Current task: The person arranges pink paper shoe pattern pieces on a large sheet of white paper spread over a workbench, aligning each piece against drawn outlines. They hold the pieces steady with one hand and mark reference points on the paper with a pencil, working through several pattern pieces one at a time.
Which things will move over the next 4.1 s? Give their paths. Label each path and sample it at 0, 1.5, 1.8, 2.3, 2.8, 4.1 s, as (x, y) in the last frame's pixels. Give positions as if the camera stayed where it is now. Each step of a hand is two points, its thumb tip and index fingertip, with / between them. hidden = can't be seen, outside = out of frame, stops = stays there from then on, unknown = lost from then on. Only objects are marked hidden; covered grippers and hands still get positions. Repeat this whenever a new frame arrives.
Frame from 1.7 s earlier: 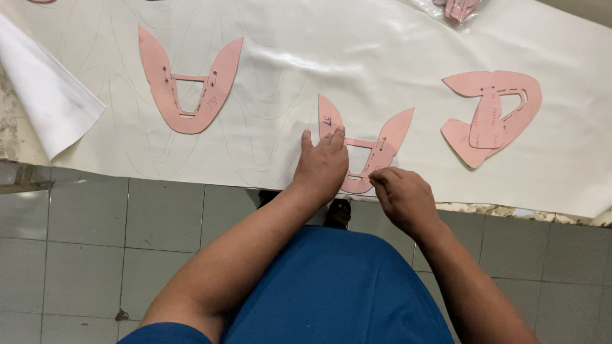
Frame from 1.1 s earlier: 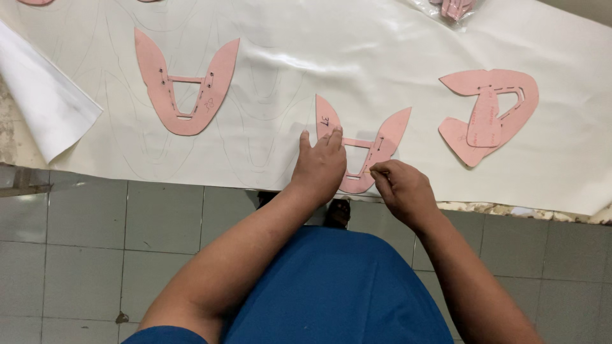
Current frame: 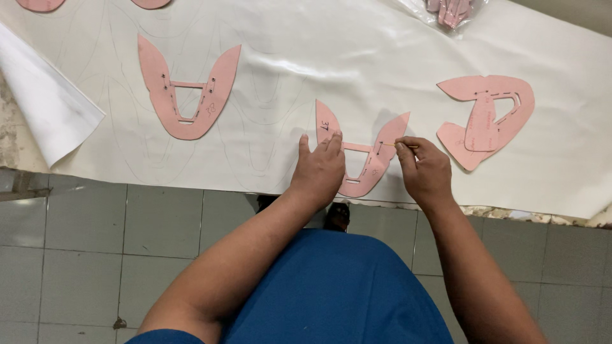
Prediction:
pink U-shaped shoe pattern marked 37: (373, 152) (363, 153) (363, 153) (362, 153) (360, 160) (377, 108)
thin yellow pencil: (394, 145) (345, 139) (346, 142) (342, 150) (394, 166) hidden
left hand: (332, 167)/(336, 151) (338, 182)/(330, 154) (338, 183)/(329, 157) (335, 182)/(326, 158) (329, 195)/(323, 162) (333, 131)/(330, 94)
right hand: (399, 146)/(401, 142) (350, 143)/(350, 138) (350, 145)/(351, 141) (349, 153)/(347, 149) (391, 171)/(390, 158) (389, 117)/(410, 109)

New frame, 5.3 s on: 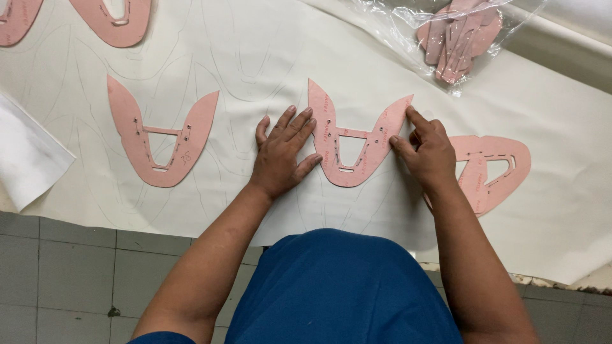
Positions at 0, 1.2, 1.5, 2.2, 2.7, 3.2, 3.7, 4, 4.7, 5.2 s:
thin yellow pencil: hidden hidden hidden hidden hidden hidden hidden hidden (345, 111) (356, 134)
left hand: (320, 159)/(313, 124) (324, 167)/(315, 128) (324, 167)/(315, 128) (324, 165)/(316, 126) (336, 164)/(332, 128) (347, 178)/(349, 163) (352, 176)/(354, 162) (345, 173)/(345, 154) (342, 156)/(324, 120) (332, 168)/(327, 151)
right hand: (392, 142)/(409, 110) (391, 145)/(408, 113) (390, 145)/(407, 113) (380, 158)/(408, 114) (388, 129)/(398, 108) (323, 130)/(323, 129) (324, 130)/(321, 131) (320, 86)/(319, 87) (347, 114)/(346, 112) (359, 136)/(357, 132)

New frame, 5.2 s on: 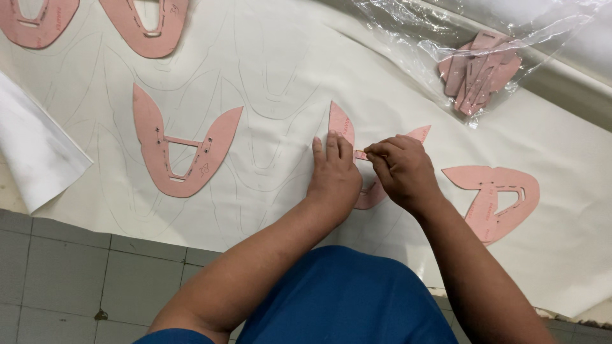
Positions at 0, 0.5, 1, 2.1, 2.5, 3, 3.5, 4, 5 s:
thin yellow pencil: (368, 154) (364, 177) (392, 163) (432, 126) (436, 127) (427, 140) (417, 153) (408, 166) (402, 169)
left hand: (341, 184)/(336, 167) (338, 176)/(336, 156) (339, 178)/(340, 150) (339, 181)/(375, 152) (339, 180)/(375, 153) (344, 177)/(374, 152) (351, 182)/(374, 154) (346, 168)/(375, 153) (340, 173)/(372, 154)
right hand: (371, 156)/(369, 152) (369, 182)/(365, 176) (391, 166)/(392, 163) (437, 125)/(437, 125) (441, 128)/(441, 128) (393, 206)/(391, 199) (353, 212)/(347, 204) (413, 172)/(413, 167) (404, 171)/(406, 169)

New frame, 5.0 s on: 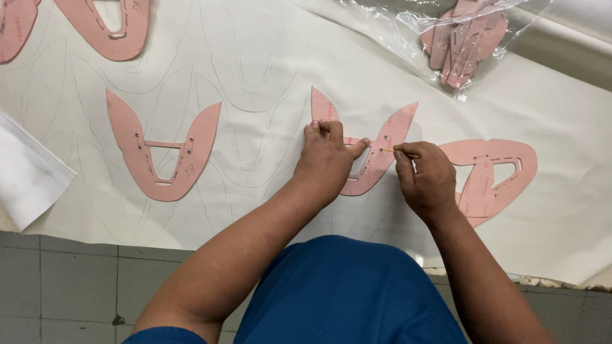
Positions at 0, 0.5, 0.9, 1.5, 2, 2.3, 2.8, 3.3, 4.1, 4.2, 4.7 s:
thin yellow pencil: (395, 151) (394, 154) (399, 159) (394, 160) (381, 171) (370, 175) (351, 179) (346, 169) (348, 158) (348, 157) (378, 145)
left hand: (334, 160)/(365, 138) (335, 160)/(365, 137) (336, 159)/(365, 138) (334, 163)/(364, 138) (347, 163)/(365, 136) (354, 170)/(363, 135) (332, 154)/(333, 128) (335, 164)/(330, 139) (334, 163)/(330, 142) (335, 160)/(332, 141) (352, 163)/(340, 134)
right hand: (397, 153)/(399, 151) (396, 155)/(399, 153) (394, 157)/(396, 154) (382, 159)/(383, 155) (374, 174)/(375, 170) (371, 179)/(373, 176) (356, 183)/(354, 177) (353, 175)/(351, 168) (349, 167)/(349, 160) (359, 157)/(359, 152) (384, 150)/(383, 133)

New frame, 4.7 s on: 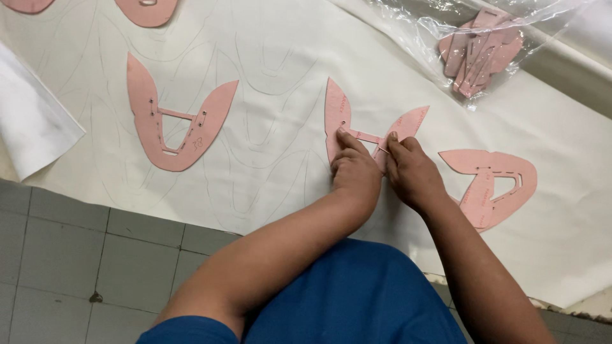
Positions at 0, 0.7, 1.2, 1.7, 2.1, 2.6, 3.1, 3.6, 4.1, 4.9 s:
pink U-shaped shoe pattern marked 37: (382, 142) (387, 139) (386, 139) (381, 139) (363, 173) (356, 180) (356, 186) (351, 195) stops
clear plastic bag of pink pieces: (477, 34) (477, 34) (477, 34) (477, 34) (477, 34) outside outside outside outside outside
large white sheet with rolled end: (290, 109) (290, 109) (290, 109) (290, 109) (290, 109) (290, 109) (290, 109) (290, 109) (290, 109) (286, 125)
left hand: (354, 165)/(346, 135) (371, 175)/(368, 152) (365, 170)/(361, 147) (345, 162)/(344, 142) (328, 186)/(328, 165) (314, 183)/(307, 152) (311, 193)/(304, 163) (304, 203)/(296, 177) (303, 203)/(294, 180) (310, 198)/(305, 165)
right hand: (388, 155)/(389, 139) (339, 163)/(338, 163) (339, 110)/(337, 111) (418, 127)/(411, 110) (461, 163)/(475, 145) (512, 40)/(524, 39) (600, 5)/(595, 4) outside outside outside

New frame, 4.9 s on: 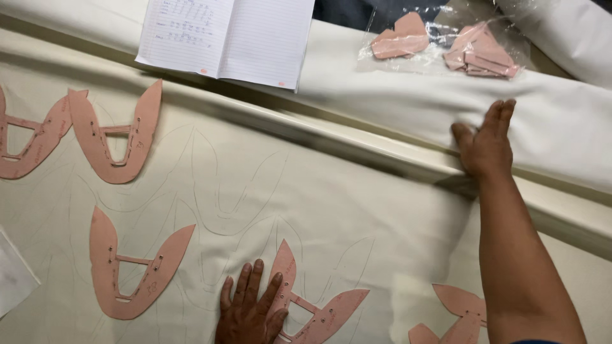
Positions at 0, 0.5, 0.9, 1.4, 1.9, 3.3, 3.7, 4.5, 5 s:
pink U-shaped shoe pattern marked 37: (318, 313) (318, 313) (318, 313) (319, 302) (363, 274) (353, 203) stops
left hand: (284, 309)/(277, 274) (285, 292)/(271, 258) (294, 283)/(287, 248) (333, 232)/(338, 197) (312, 164)/(318, 150) (307, 212)/(303, 174) (307, 212)/(302, 175) (311, 217)/(304, 179) (308, 211)/(304, 180)
right hand: (454, 118)/(503, 92) (398, 149)/(420, 141) (399, 128)/(434, 113) (352, 290)/(354, 251) (386, 249)/(382, 237) (370, 212)/(384, 188) (368, 214)/(386, 186) (371, 213)/(391, 181) (371, 213)/(391, 181)

